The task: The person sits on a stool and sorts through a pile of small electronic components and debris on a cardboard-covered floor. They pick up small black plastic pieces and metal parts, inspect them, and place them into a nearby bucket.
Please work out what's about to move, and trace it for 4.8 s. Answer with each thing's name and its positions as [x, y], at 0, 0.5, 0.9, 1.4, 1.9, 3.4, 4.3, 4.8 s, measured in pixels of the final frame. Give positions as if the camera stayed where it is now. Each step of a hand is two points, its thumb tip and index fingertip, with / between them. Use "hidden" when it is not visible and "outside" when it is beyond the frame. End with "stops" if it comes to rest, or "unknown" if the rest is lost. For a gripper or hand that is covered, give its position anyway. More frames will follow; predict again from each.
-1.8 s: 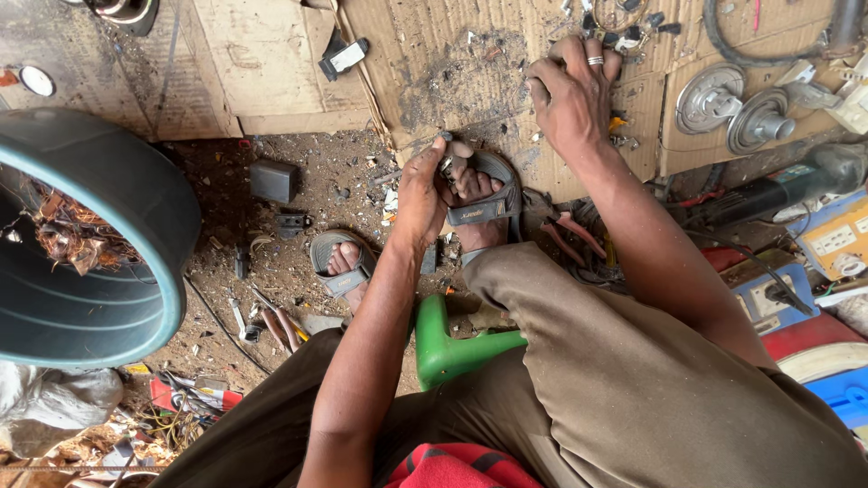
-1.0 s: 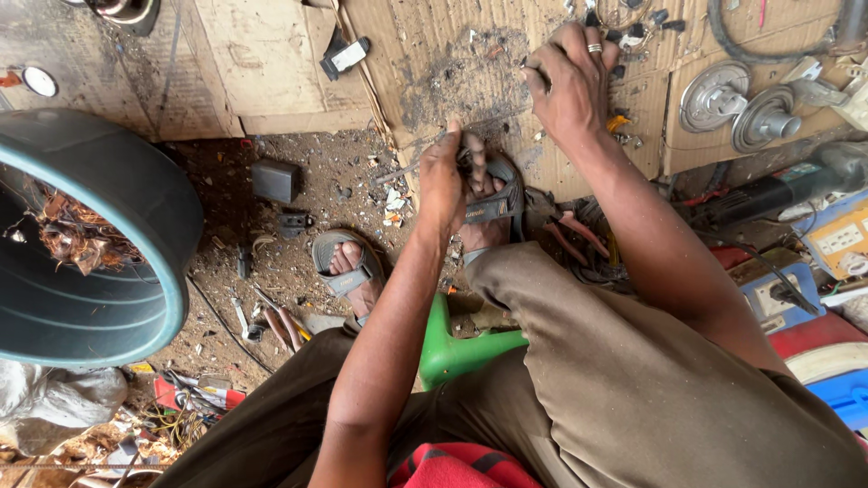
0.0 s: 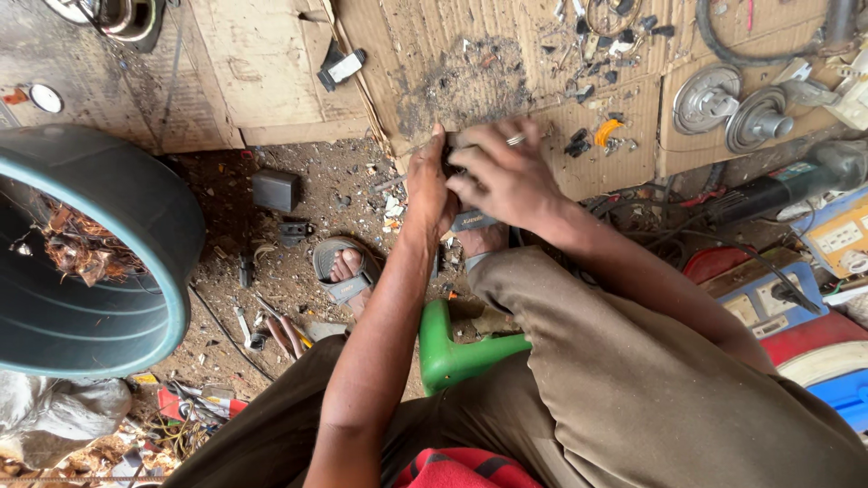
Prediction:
handful of black plastic pieces: [449, 155] [415, 159] [440, 154] [421, 159] [336, 191] hidden [358, 186] hidden
left hand: [430, 128]/[458, 143] [394, 133]/[420, 151] [422, 121]/[449, 136] [393, 117]/[419, 146] [299, 165]/[332, 181] [20, 249]/[46, 235] [390, 165]/[388, 186] [375, 167]/[379, 180]
right hand: [463, 167]/[472, 160] [527, 104]/[528, 105] [527, 98]/[529, 99] [517, 138]/[512, 127] [495, 141]/[487, 129] [520, 130]/[519, 127] [468, 135]/[465, 131] [443, 126]/[445, 121]

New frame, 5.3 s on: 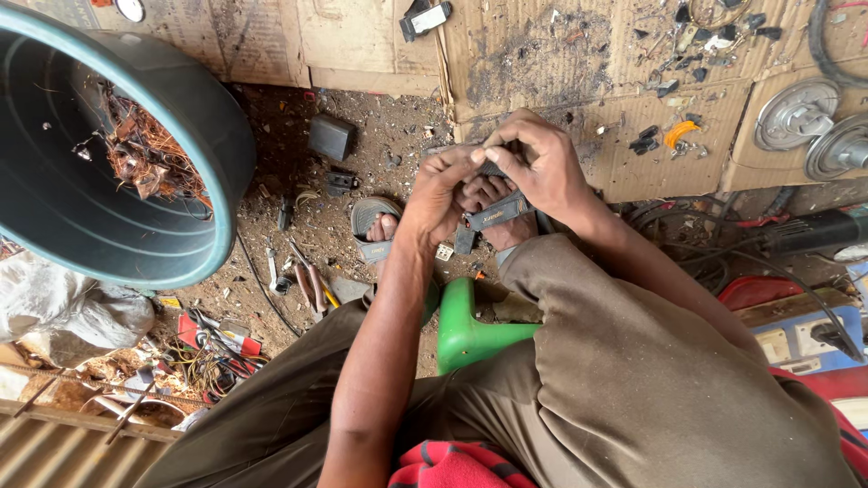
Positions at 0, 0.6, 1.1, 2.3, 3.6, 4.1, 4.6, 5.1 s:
handful of black plastic pieces: hidden [96, 205] hidden [497, 173] hidden hidden hidden hidden
handful of small metal parts: hidden hidden hidden hidden hidden hidden [636, 138] [717, 102]
left hand: [477, 153]/[485, 157] [61, 167]/[50, 166] [233, 119]/[244, 106] [492, 133]/[528, 137] outside [181, 188]/[208, 173] [188, 187]/[209, 166] [174, 195]/[193, 179]
right hand: [489, 150]/[491, 147] [466, 32]/[466, 30] [549, 63]/[546, 53] [522, 187]/[512, 164] [680, 131]/[678, 121] [611, 120]/[604, 106] [629, 136]/[625, 114] [712, 101]/[711, 88]

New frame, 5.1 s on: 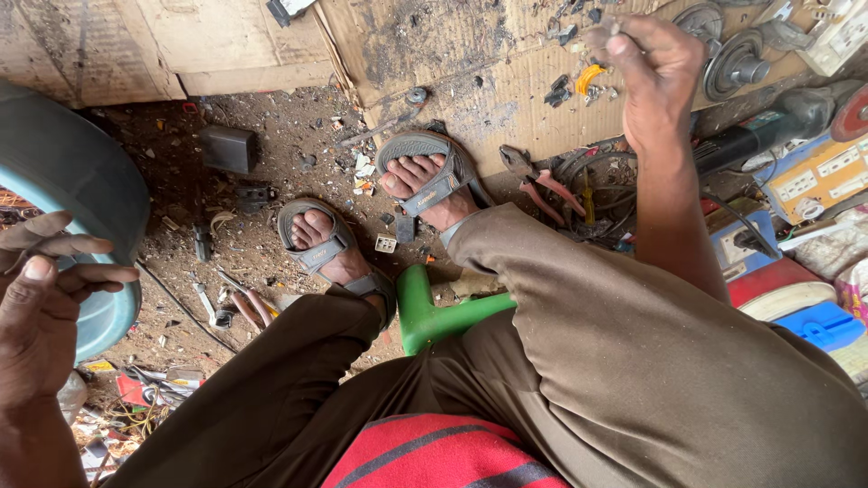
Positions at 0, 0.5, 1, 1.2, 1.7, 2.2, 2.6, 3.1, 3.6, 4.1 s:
handful of small metal parts: [617, 35] [617, 39] [583, 50] [589, 62] [599, 45] [625, 46] [595, 35] [624, 39] [630, 42] [614, 45]
left hand: [46, 264]/[68, 238] [49, 261]/[63, 239] [55, 269]/[54, 244] [49, 271]/[52, 241] [46, 266]/[48, 239] [43, 272]/[47, 244] [37, 269]/[44, 242] [38, 270]/[52, 251] [35, 272]/[46, 248] [55, 270]/[62, 247]
right hand: [612, 35]/[609, 22] [607, 58]/[616, 26] [556, 49]/[565, 37] [564, 56]/[567, 49] [568, 35]/[570, 33] [643, 20]/[634, 20] [563, 20]/[564, 21] [613, 25]/[613, 24] [602, 29]/[606, 29] [591, 39]/[593, 20]

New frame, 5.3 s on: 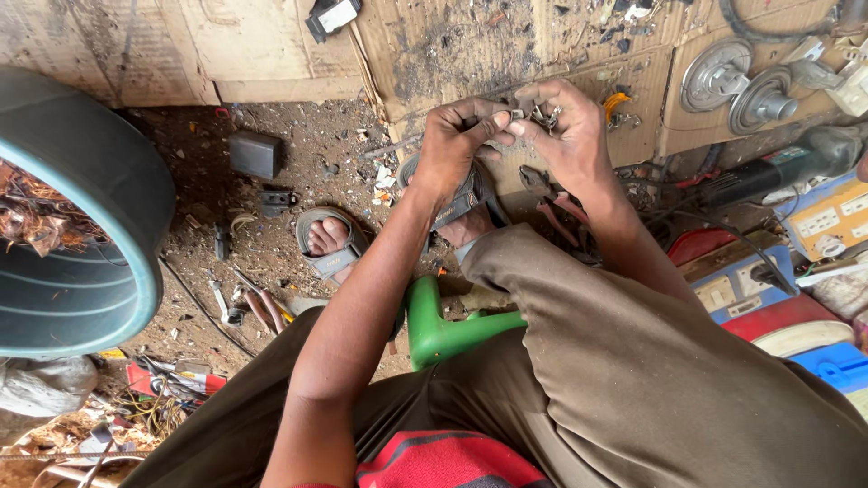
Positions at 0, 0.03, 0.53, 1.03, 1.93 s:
handful of small metal parts: [541, 117] [541, 116] [595, 103] [600, 78] [518, 147]
left hand: [502, 118]/[508, 116] [501, 118]/[507, 115] [481, 107]/[476, 82] [478, 124]/[454, 76] [495, 114]/[536, 116]
right hand: [513, 128]/[521, 100] [514, 128]/[522, 99] [605, 107]/[604, 94] [583, 64]/[582, 57] [533, 130]/[526, 119]

